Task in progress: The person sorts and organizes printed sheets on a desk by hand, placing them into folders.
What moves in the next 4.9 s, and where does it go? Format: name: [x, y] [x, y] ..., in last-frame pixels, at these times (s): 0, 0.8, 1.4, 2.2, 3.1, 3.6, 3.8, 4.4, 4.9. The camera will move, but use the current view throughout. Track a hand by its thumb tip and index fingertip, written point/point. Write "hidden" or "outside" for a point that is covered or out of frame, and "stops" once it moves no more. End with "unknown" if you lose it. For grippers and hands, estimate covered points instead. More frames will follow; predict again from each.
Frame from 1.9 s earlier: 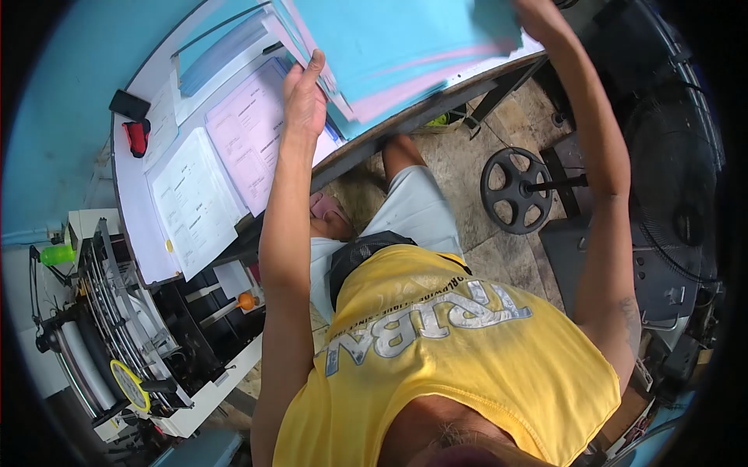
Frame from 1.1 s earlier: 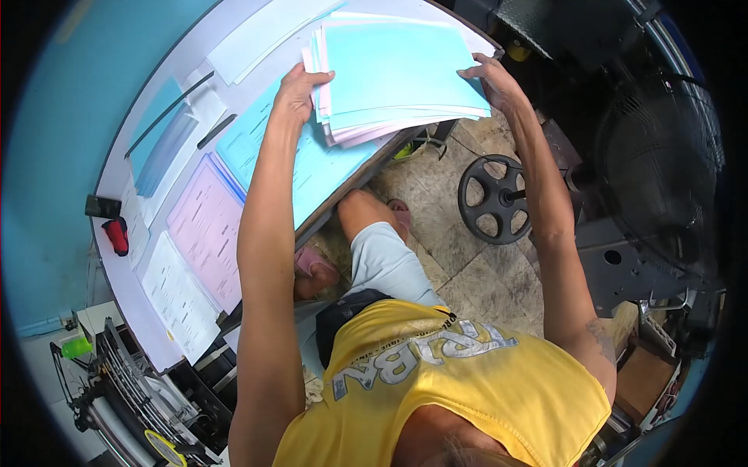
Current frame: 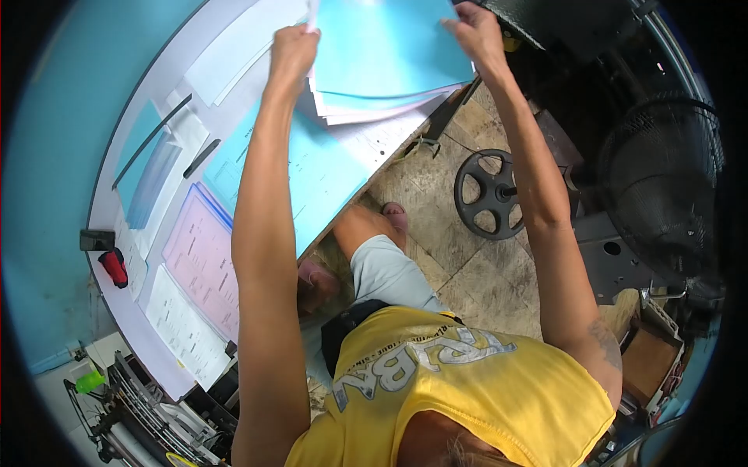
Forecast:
stack of blue, pink and white sheets: [388, 47] [385, 37] [389, 81] [376, 31] [382, 30] [376, 48] [389, 68] [384, 90] [400, 92]
left hand: [320, 38]/[321, 37] [314, 47]/[288, 29] [349, 67]/[339, 62] [306, 47]/[258, 4] [327, 36]/[310, 21] [340, 64]/[326, 72] [344, 71]/[349, 87] [348, 67]/[341, 74] [363, 63]/[358, 62]
right hand: [447, 25]/[444, 18] [455, 34]/[468, 18] [420, 59]/[429, 53] [453, 32]/outside [447, 33]/[451, 8] [416, 62]/[421, 60] [429, 83]/[436, 61] [425, 82]/[417, 65] [419, 54]/[421, 46]

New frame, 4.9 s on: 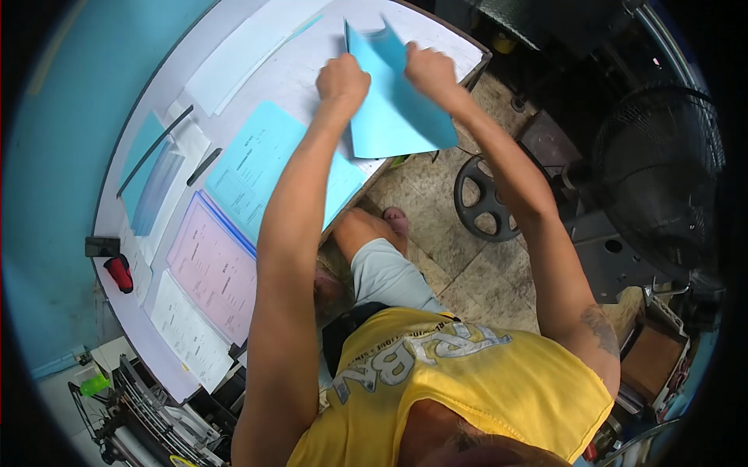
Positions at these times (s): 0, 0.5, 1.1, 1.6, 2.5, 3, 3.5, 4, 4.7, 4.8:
stack of blue, pink and white sheets: [393, 98] [381, 45] [387, 40] [367, 83] [373, 85] [369, 50] [359, 52] [379, 72] [376, 102] [378, 107]
left hand: [356, 72]/[351, 70] [329, 28]/[324, 24] [342, 24]/[330, 25] [322, 77]/[322, 91] [316, 66]/[310, 66] [304, 61]/[303, 54] [314, 53]/[311, 52] [320, 81]/[324, 97] [348, 82]/[340, 89] [342, 81]/[335, 86]
right hand: [410, 60]/[412, 53] [450, 26]/[451, 1] [431, 65]/[457, 43] [437, 95]/[418, 67] [425, 44]/[423, 43] [436, 48]/[438, 27] [437, 44]/[460, 29] [426, 72]/[427, 59] [414, 92]/[411, 79] [411, 94]/[411, 82]

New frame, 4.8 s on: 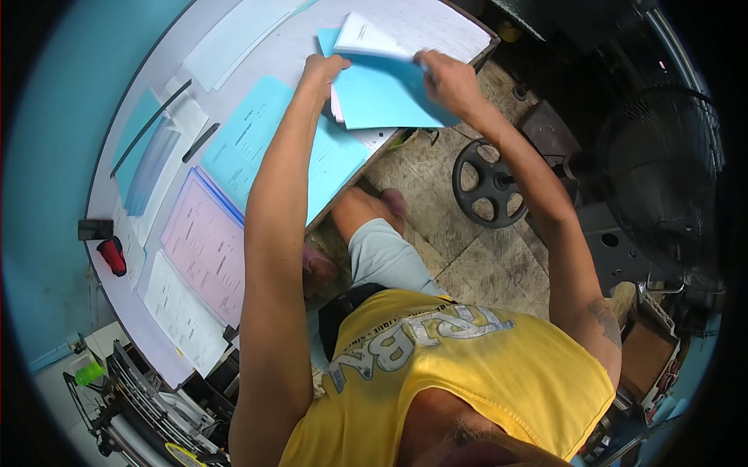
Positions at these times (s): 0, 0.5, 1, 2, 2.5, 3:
stack of blue, pink and white sheets: [383, 84] [394, 90] [394, 28] [397, 35] [383, 21] outside
left hand: [348, 57]/[340, 62] [360, 51]/[344, 50] outside/[320, 10] outside [317, 10]/[314, 4] [325, 25]/[299, 20]
right hand: [419, 72]/[419, 61] [413, 50]/[420, 39] outside outside [451, 1]/outside [430, 28]/[437, 14]

